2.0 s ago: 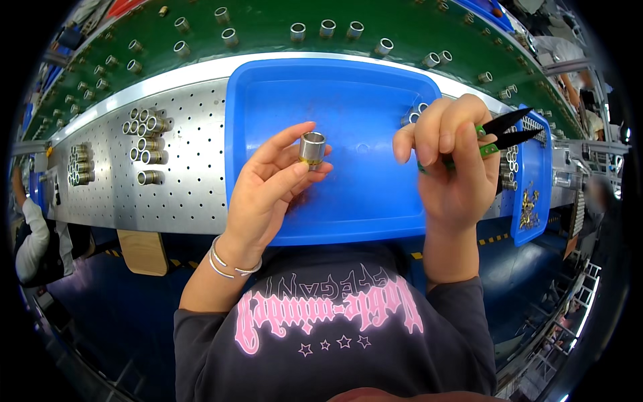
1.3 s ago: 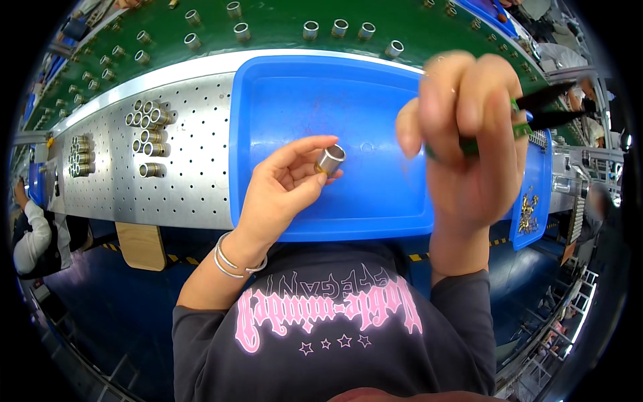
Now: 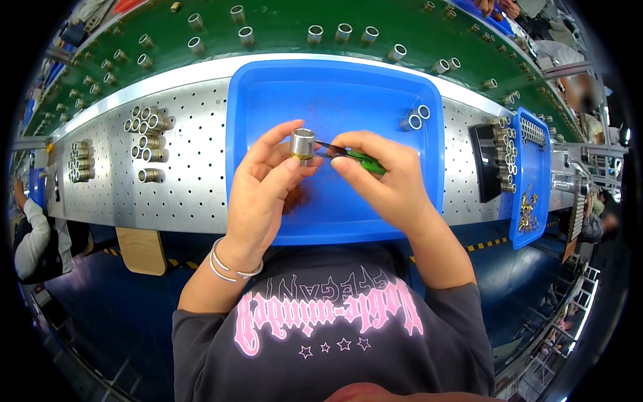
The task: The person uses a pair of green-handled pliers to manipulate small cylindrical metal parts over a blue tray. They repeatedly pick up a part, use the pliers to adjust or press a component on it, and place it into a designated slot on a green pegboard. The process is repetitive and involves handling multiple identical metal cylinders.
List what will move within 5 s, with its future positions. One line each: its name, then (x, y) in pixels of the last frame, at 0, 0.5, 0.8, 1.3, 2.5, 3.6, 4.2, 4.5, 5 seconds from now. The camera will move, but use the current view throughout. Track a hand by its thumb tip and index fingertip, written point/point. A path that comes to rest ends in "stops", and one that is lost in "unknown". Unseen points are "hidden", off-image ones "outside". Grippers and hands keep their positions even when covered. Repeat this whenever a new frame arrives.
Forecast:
green-handled snips: (352, 157) (340, 160) (340, 158) (352, 164) (379, 169) (357, 166) (366, 163) (369, 151) (361, 147)
small metal cylinder: (302, 144) (310, 148) (309, 148) (319, 152) (324, 160) (309, 152) (313, 153) (328, 167) (320, 157)
left hand: (299, 158)/(299, 124) (293, 154)/(305, 125) (305, 156)/(307, 122) (305, 157)/(313, 128) (323, 173)/(329, 139) (321, 175)/(308, 128) (324, 175)/(312, 128) (326, 180)/(329, 138) (319, 176)/(317, 138)
right hand: (333, 166)/(337, 148) (327, 165)/(328, 151) (328, 163)/(331, 154) (342, 165)/(341, 150) (349, 170)/(352, 157) (344, 176)/(346, 156) (351, 172)/(354, 155) (347, 162)/(350, 149) (338, 162)/(339, 135)

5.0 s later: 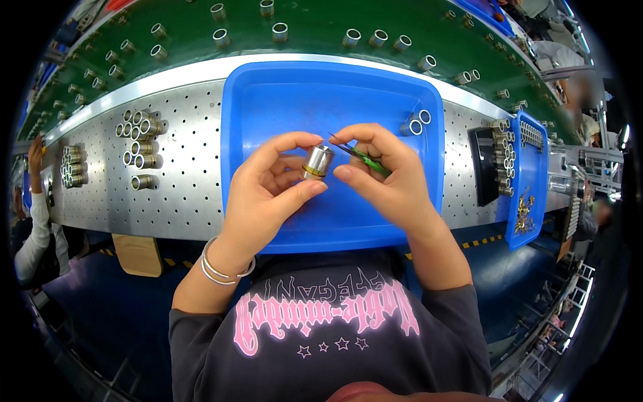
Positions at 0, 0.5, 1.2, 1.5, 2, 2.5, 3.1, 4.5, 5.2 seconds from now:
green-handled snips: (362, 157) (348, 150) (288, 11) (299, 6) (349, 127) (365, 183) (403, 171) (439, 102) (509, 184)
small metal cylinder: (318, 163) (315, 163) (336, 74) (343, 47) stops
small metal cylinder: (266, 7) (266, 7) (265, 2) (269, 7) (291, 146) (309, 160) (327, 162) (340, 177) (324, 162)
left hand: (319, 187)/(316, 146) (320, 192)/(313, 139) (275, 154)/(284, 144) (264, 158)/(271, 145) (295, 164)/(294, 117) (302, 169)/(301, 124) (318, 171)/(307, 120) (326, 186)/(329, 143) (311, 167)/(314, 131)
right hand: (338, 172)/(339, 143) (322, 163)/(325, 150) (285, 14)/(286, 9) (288, 10)/(289, 8) (321, 142)/(315, 127) (346, 193)/(347, 181) (370, 177)/(378, 158) (418, 95)/(406, 106) (497, 187)/(462, 185)

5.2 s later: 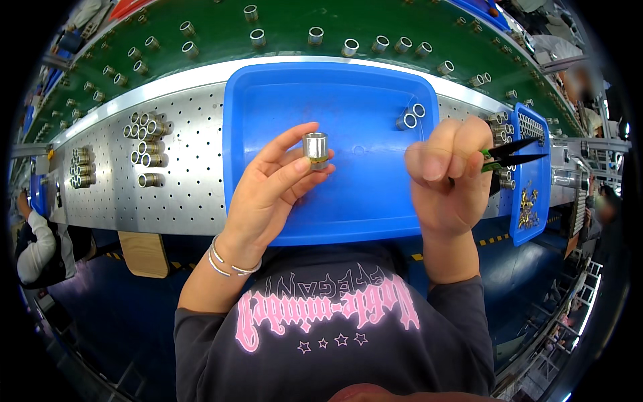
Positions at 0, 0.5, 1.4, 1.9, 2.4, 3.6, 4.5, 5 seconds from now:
green-handled snips: (494, 158) (484, 144) (370, 115) (349, 153) (351, 154) (353, 155) (352, 162) (365, 154)
small metal cylinder: (315, 149) (313, 145) (301, 135) (304, 138) (308, 140) (317, 145) (316, 150) (319, 153)
left hand: (306, 158)/(311, 126) (309, 159)/(312, 123) (301, 147)/(297, 114) (305, 154)/(298, 118) (306, 157)/(302, 120) (306, 153)/(312, 123) (315, 164)/(316, 129) (316, 167)/(321, 130)
right hand: (481, 160)/(447, 163) (464, 147)/(438, 157) (355, 123)/(348, 103) (336, 159)/(336, 144) (338, 160)/(337, 147) (342, 159)/(343, 144) (343, 164)/(340, 151) (349, 158)/(350, 140)

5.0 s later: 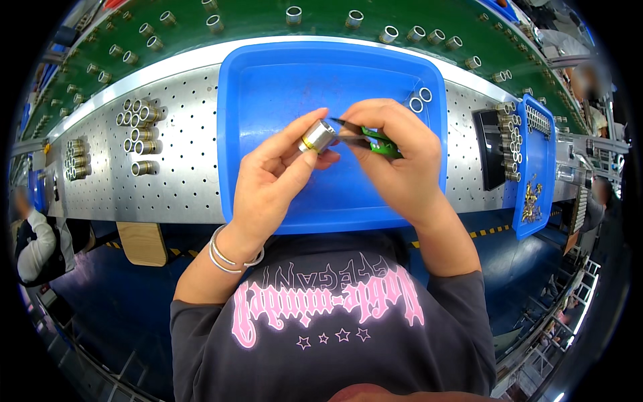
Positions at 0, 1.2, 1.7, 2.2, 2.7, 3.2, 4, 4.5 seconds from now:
green-handled snips: (368, 139) (371, 136) (360, 23) outside (328, 83) (350, 149) (377, 127) (390, 135)
small metal cylinder: (318, 137) (316, 136) (343, 20) (351, 20) (362, 20) stops
small metal cylinder: outside outside outside outside (250, 100) (300, 143) (330, 162) (321, 146)
left hand: (314, 152)/(320, 113) (322, 163)/(311, 109) (306, 166)/(316, 145) (281, 143)/(291, 131) (283, 127)/(280, 83) (304, 158)/(299, 109) (318, 172)/(318, 117) (310, 155)/(318, 116)
right hand: (350, 143)/(352, 124) (342, 144)/(342, 131) (349, 23)/(352, 19) outside (304, 102)/(300, 96) (320, 161)/(316, 147) (355, 138)/(354, 128) (354, 145)/(352, 143)

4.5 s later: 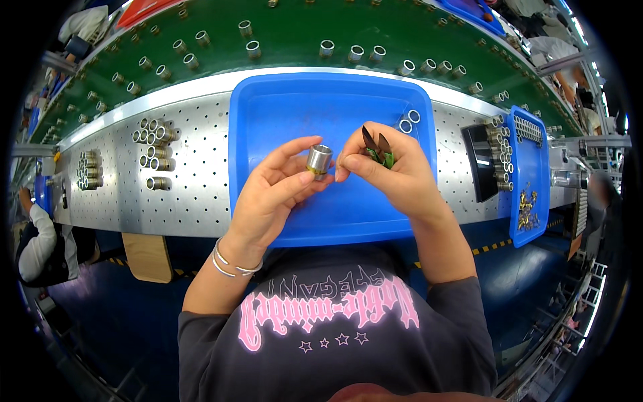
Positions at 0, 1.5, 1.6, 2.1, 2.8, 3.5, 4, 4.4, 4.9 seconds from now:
green-handled snips: (378, 152) (394, 110) (413, 108) (449, 148) (441, 138) (341, 159) (342, 164) (334, 161) (342, 158)
small metal cylinder: (318, 161) (335, 174) (325, 165) (314, 154) (317, 161) (300, 148) (301, 148) stops
left hand: (311, 172)/(317, 139) (329, 186)/(330, 146) (321, 180)/(320, 142) (312, 171)/(310, 134) (316, 178)/(316, 141) (298, 161)/(293, 129) unknown
right hand: (347, 162)/(346, 161) (367, 112)/(361, 119) (391, 103)/(383, 108) (419, 160)/(408, 154) (403, 148)/(392, 141) (331, 166)/(332, 150) (332, 167)/(332, 158) (318, 175)/(327, 157) (334, 165)/(335, 151)

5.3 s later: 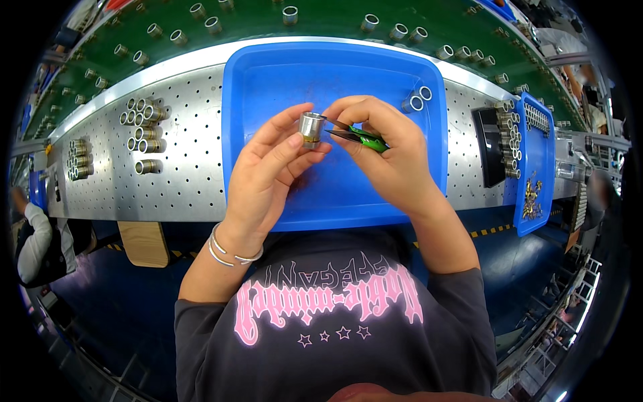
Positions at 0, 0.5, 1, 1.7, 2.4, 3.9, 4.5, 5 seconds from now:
green-handled snips: (358, 136) (349, 145) (363, 135) (350, 140) (368, 132) (333, 10) (390, 135) (346, 168)
small metal cylinder: (310, 129) (310, 128) (315, 136) (302, 124) (312, 132) hidden (377, 27) (377, 27)
small metal cylinder: hidden hidden hidden hidden hidden (298, 14) (326, 133) (335, 134)
left hand: (297, 133)/(306, 106) (311, 147)/(310, 107) (312, 151)/(320, 113) (311, 145)/(298, 99) (315, 148)/(311, 105) (276, 72)/(279, 45) (335, 151)/(336, 93) (322, 160)/(331, 116)
right hand: (345, 144)/(343, 126) (341, 145)/(341, 131) (353, 139)/(353, 120) (335, 144)/(336, 130) (339, 142)/(343, 126) (312, 11)/(315, 12) (364, 128)/(357, 121) (335, 166)/(328, 144)

